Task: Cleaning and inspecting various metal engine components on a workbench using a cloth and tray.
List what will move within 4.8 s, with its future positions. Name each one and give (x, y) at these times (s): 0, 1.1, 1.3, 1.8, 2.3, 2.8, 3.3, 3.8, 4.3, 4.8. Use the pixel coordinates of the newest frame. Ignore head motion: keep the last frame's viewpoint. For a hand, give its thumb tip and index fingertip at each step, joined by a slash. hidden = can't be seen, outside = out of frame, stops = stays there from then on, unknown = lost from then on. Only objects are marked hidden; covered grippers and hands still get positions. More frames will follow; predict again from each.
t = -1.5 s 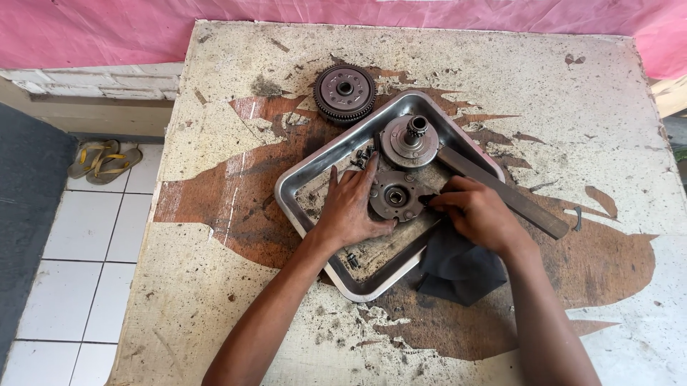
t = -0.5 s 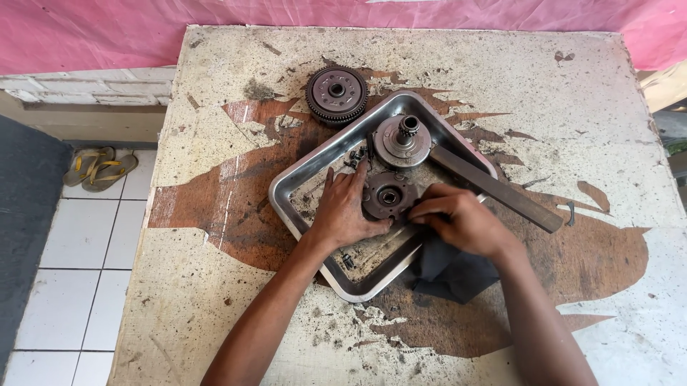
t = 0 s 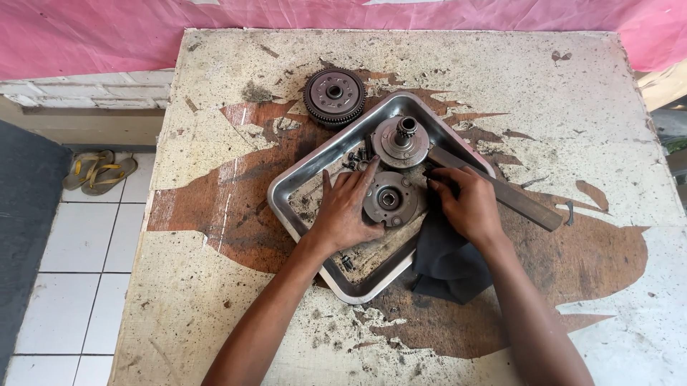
black cloth: (449, 255) (451, 258) (451, 259) (450, 259) (451, 263) (449, 269) (452, 260) (445, 262) (442, 260) (448, 259)
left hand: (378, 227)/(372, 157) (375, 230)/(376, 163) (377, 230)/(376, 162) (375, 232)/(376, 159) (384, 245)/(381, 161) (388, 241)/(379, 162) (380, 235)/(377, 161) stops
right hand: (435, 187)/(433, 176) (433, 199)/(419, 189) (430, 202)/(420, 193) (426, 202)/(423, 196) (429, 215)/(423, 210) (418, 229)/(413, 225) (438, 203)/(434, 192) (420, 205)/(417, 196) (413, 195)/(406, 187) (421, 200)/(412, 195)

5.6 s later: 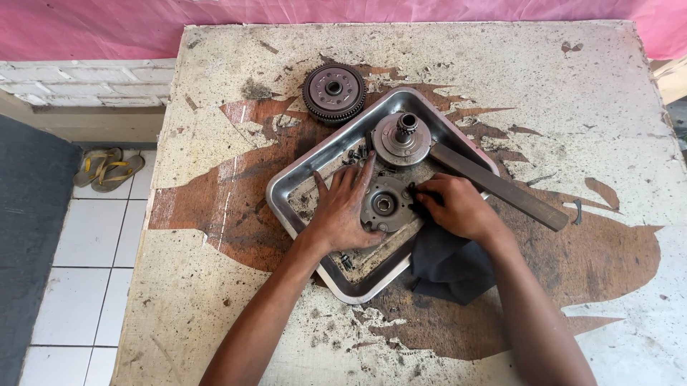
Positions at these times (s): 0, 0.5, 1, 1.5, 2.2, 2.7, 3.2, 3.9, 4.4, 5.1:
round metal clutch plate: (383, 204) (383, 203) (385, 204) (382, 200) (387, 197) (388, 194) (382, 168) (410, 194) (405, 204) (437, 222)
black cloth: (450, 259) (433, 256) (434, 259) (441, 263) (443, 261) (442, 259) (450, 246) (449, 250) (443, 261) (442, 273)
left hand: (379, 232)/(370, 150) (375, 234)/(368, 154) (377, 232)/(373, 155) (372, 227)/(377, 151) (382, 229)/(381, 161) (380, 224)/(387, 166) (388, 205)/(372, 132) (410, 237)/(402, 154) (409, 248)/(405, 165) (441, 274)/(431, 170)
right hand: (424, 203)/(417, 198) (400, 184)/(386, 176) (399, 187)/(386, 175) (433, 205)/(420, 188) (437, 199)/(426, 184) (435, 199)/(425, 182) (456, 176)/(463, 162) (463, 189)/(463, 174) (425, 211)/(428, 191) (457, 205)/(441, 204)

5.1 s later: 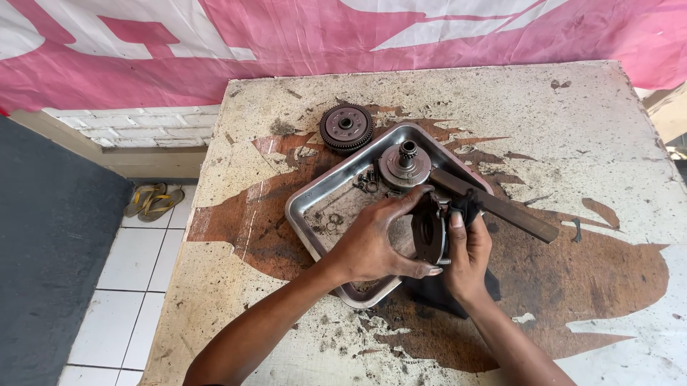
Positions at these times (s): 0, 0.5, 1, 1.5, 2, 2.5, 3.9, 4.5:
round metal clutch plate: (432, 228) (410, 222) (410, 229) (399, 208) (404, 216) (391, 207) (350, 119) (354, 122)
black cloth: (443, 281) (455, 258) (449, 268) (430, 274) (439, 270) (442, 271) (436, 259) (440, 270)
left hand: (436, 274)/(426, 185) (413, 269)/(406, 178) (412, 272)/(407, 183) (407, 249)/(385, 164) (410, 263)/(399, 171) (404, 248)/(385, 167) (344, 145)/(351, 100) (366, 128)/(364, 80)
right hand: (454, 218)/(441, 219) (475, 190)/(480, 195) (460, 209)/(458, 201) (424, 243)/(422, 232) (443, 235)/(435, 227) (453, 238)/(442, 215) (423, 239)/(416, 216) (430, 254)/(419, 231)

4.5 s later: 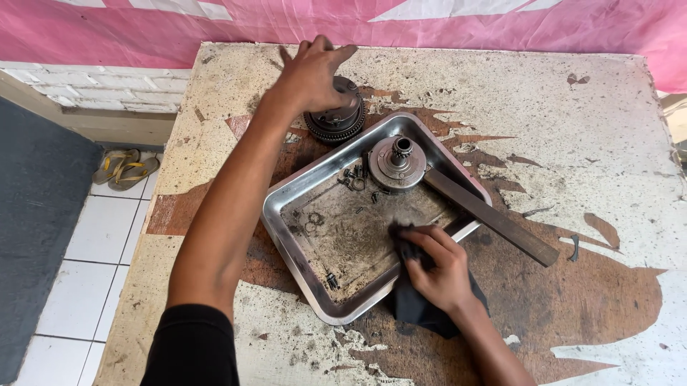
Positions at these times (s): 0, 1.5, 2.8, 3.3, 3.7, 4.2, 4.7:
round metal clutch plate: (337, 99) (315, 102) stops
black cloth: (424, 298) (391, 344) stops
metal hub with splined shaft: (397, 162) (325, 232) stops
long flat metal file: (491, 217) (396, 233) (431, 216) (398, 229) (391, 228) stops
left hand: (352, 105)/(353, 45) (334, 228)/(336, 200) (333, 219)/(335, 199) (333, 219)/(336, 199) (327, 214)/(334, 200) stops
right hand: (414, 260)/(404, 234) (393, 248)/(373, 231) (414, 229)/(400, 210) (380, 241)/(372, 222) (375, 240)/(366, 224) stops

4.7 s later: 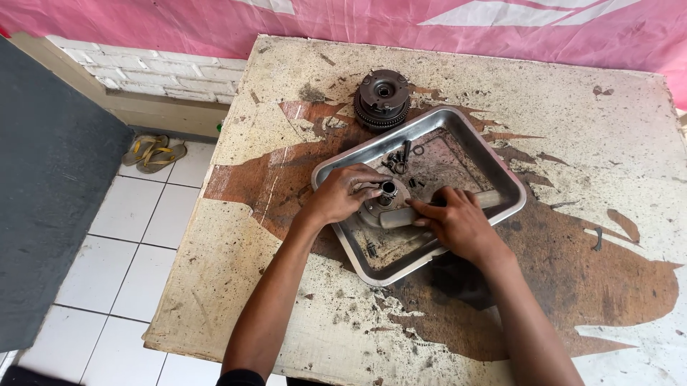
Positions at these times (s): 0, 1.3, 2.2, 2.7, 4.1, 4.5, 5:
long flat metal file: (440, 209) (433, 211) (434, 211) (430, 215) (483, 208) (450, 233) (417, 248)
left hand: (377, 194)/(385, 181) (381, 199)/(386, 178) (387, 191)/(393, 180) (385, 195)/(393, 176) (390, 202)/(393, 181) stops
right hand: (419, 223)/(412, 206) (412, 223)/(403, 206) (412, 221)/(401, 206) (404, 229)/(397, 210) (464, 207)/(462, 184) (430, 221)/(436, 194) (402, 232)/(416, 202)

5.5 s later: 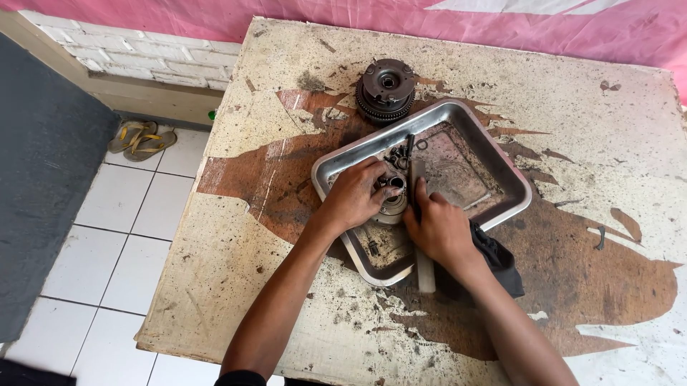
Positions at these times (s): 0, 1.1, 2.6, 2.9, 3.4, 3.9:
long flat metal file: (422, 226) (469, 219) (420, 264) (431, 230) (425, 251) (426, 233)
right hand: (407, 211)/(419, 180) (453, 205)/(456, 181) (403, 252)/(414, 216) (419, 213)/(424, 189) (414, 234)/(415, 210) (412, 215)/(415, 188)

